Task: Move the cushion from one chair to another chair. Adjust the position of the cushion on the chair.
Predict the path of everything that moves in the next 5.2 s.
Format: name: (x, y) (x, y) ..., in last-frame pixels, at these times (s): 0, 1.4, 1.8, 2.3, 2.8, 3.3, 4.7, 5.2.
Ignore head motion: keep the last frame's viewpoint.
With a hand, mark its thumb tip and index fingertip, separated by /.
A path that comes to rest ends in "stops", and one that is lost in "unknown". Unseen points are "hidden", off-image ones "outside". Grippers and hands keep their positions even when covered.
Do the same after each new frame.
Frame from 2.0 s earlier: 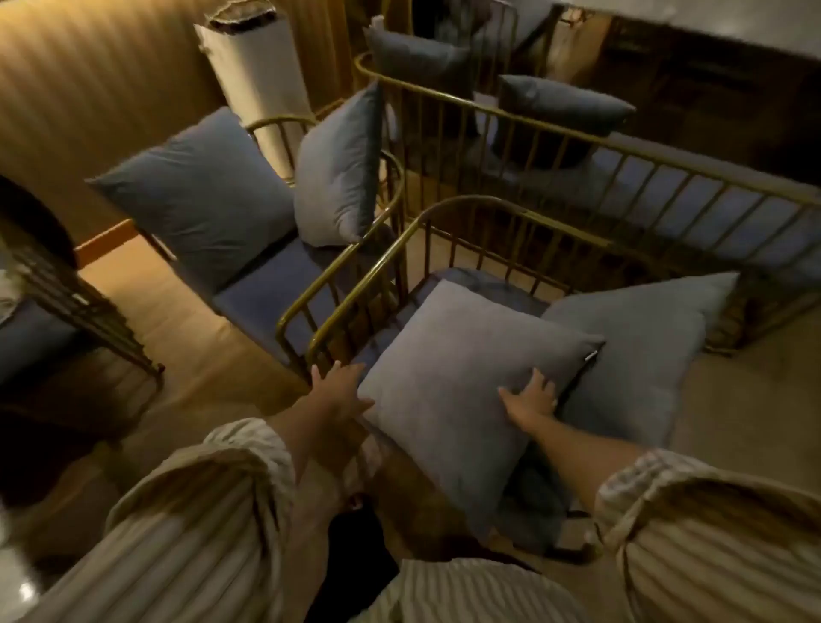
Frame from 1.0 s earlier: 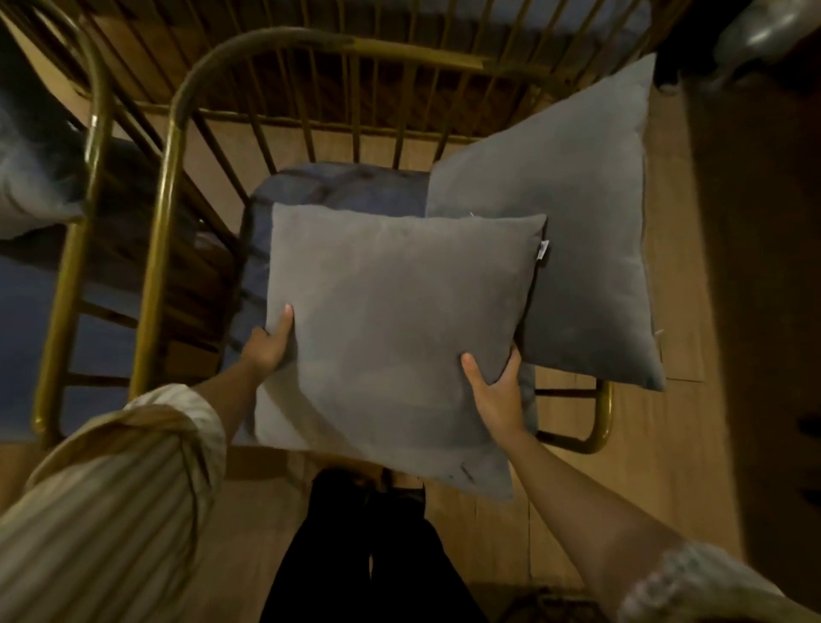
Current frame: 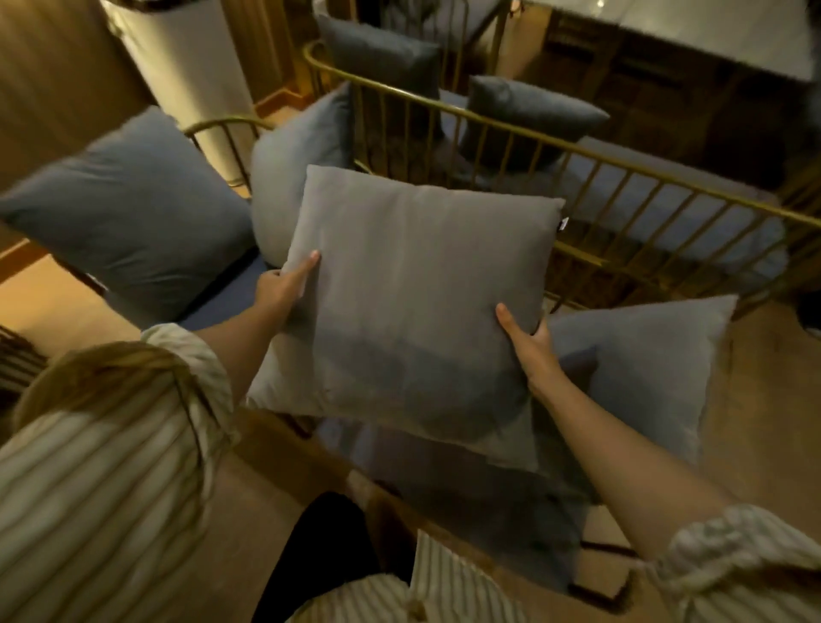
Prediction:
grey square cushion: (413, 308) (268, 250) (255, 260) stops
grey square cushion: (635, 379) (635, 379) (635, 379) (635, 379) (635, 379) (607, 418) (463, 431) (467, 426)
left hand: (316, 249)/(295, 275) (155, 178)/(113, 198) (283, 162)/(265, 139) (436, 320)/(434, 301) (520, 373)/(509, 374) (539, 360)/(538, 375) (416, 372)/(397, 375) (425, 365)/(398, 372)
right hand: (495, 305)/(521, 303) (253, 200)/(297, 192) (335, 206)/(372, 202) (558, 382)/(597, 391) (642, 405)/(703, 422) (638, 388)/(704, 416) (531, 431)/(546, 458) (513, 426)/(541, 443)

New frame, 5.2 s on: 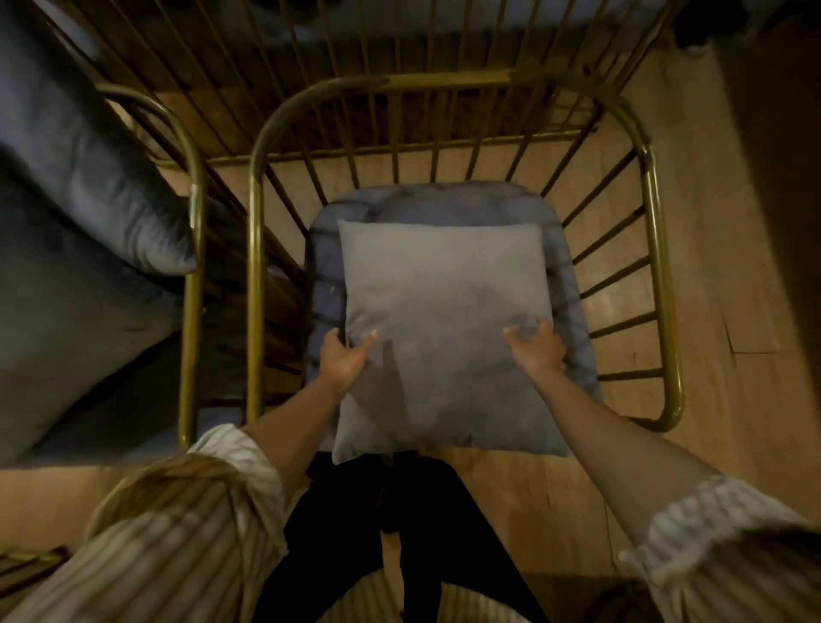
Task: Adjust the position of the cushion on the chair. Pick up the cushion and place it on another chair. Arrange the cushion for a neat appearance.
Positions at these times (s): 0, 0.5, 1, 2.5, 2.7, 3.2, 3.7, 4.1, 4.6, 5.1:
grey square cushion: (64, 308) (64, 308) (64, 308) (21, 22) outside (449, 71) (457, 149) (454, 141) (465, 137) (465, 137)
left hand: (377, 323)/(350, 340) (89, 346)/(56, 350) outside outside outside outside (372, 26)/(343, 59) (352, 98)/(327, 119) (108, 193)/(121, 204) outside
right hand: (503, 328)/(534, 325) (293, 256)/(319, 220) (30, 275)/(73, 227) outside/(170, 5) outside outside (567, 100)/(583, 94) (550, 123)/(583, 98) (298, 136)/(309, 134) (103, 187)/(132, 174)

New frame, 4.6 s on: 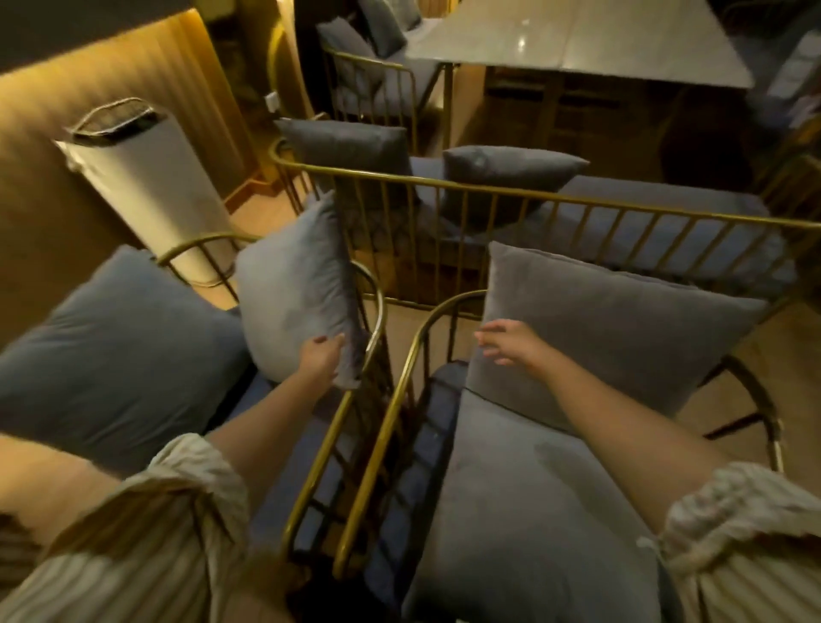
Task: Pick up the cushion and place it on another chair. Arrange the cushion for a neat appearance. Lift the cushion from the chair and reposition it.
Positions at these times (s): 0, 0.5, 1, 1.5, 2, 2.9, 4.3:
grey square cushion: (301, 295) (301, 295) (309, 296) (324, 312) (317, 327) (513, 450) (569, 466)
left hand: (344, 337)/(346, 344) (213, 359)/(213, 351) (229, 298)/(227, 311) (231, 274)/(255, 291) (221, 262)/(243, 274) (400, 360)/(412, 378) (295, 406)/(256, 392)
right hand: (476, 337)/(479, 333) (336, 327)/(352, 321) (291, 288)/(353, 289) (307, 293)/(354, 285) (332, 284)/(363, 296) (601, 466)/(627, 478) (407, 401)/(428, 372)

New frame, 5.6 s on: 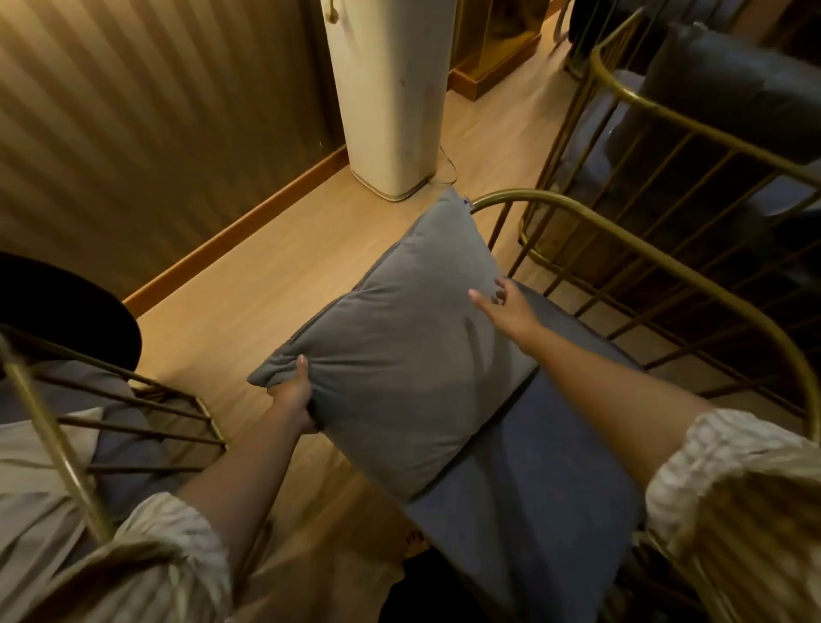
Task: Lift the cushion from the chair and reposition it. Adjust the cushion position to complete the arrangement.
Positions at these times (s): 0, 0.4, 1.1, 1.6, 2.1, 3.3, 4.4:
grey square cushion: outside outside outside outside outside outside (779, 516)
grey square cushion: (404, 353) (408, 351) (522, 428) (500, 433) (519, 434) (547, 427) (547, 427)
left hand: (305, 351)/(286, 385) (298, 353)/(290, 373) (473, 288)/(419, 308) (511, 322)/(469, 302) (510, 422)/(486, 372) outside outside
right hand: (469, 289)/(496, 281) (461, 257)/(491, 255) (710, 397)/(688, 416) (653, 428)/(628, 448) (619, 471)/(610, 474) outside outside

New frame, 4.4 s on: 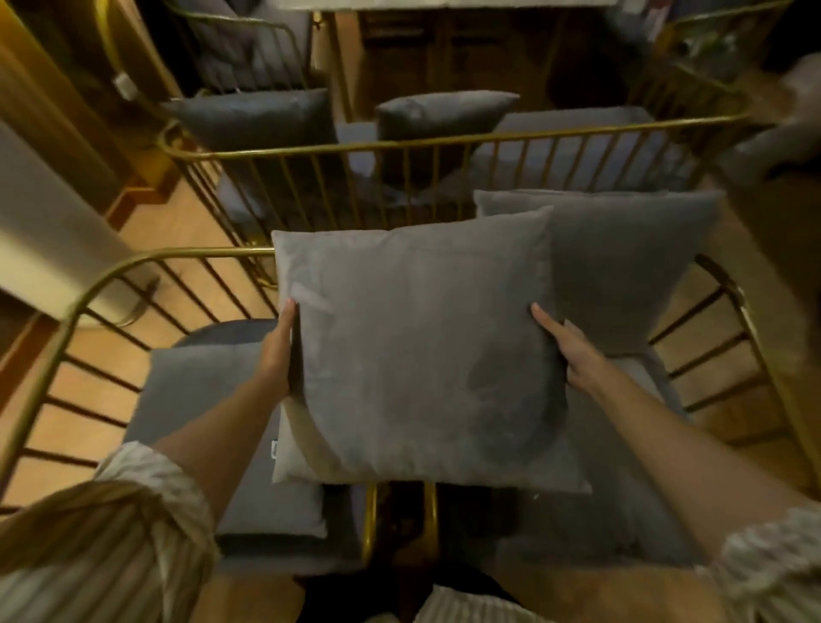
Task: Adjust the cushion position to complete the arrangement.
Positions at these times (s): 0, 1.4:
grey square cushion: (421, 353) (190, 258)
left hand: (294, 292)/(310, 312) (138, 253)/(106, 256)
right hand: (530, 308)/(522, 316) (264, 252)/(299, 247)

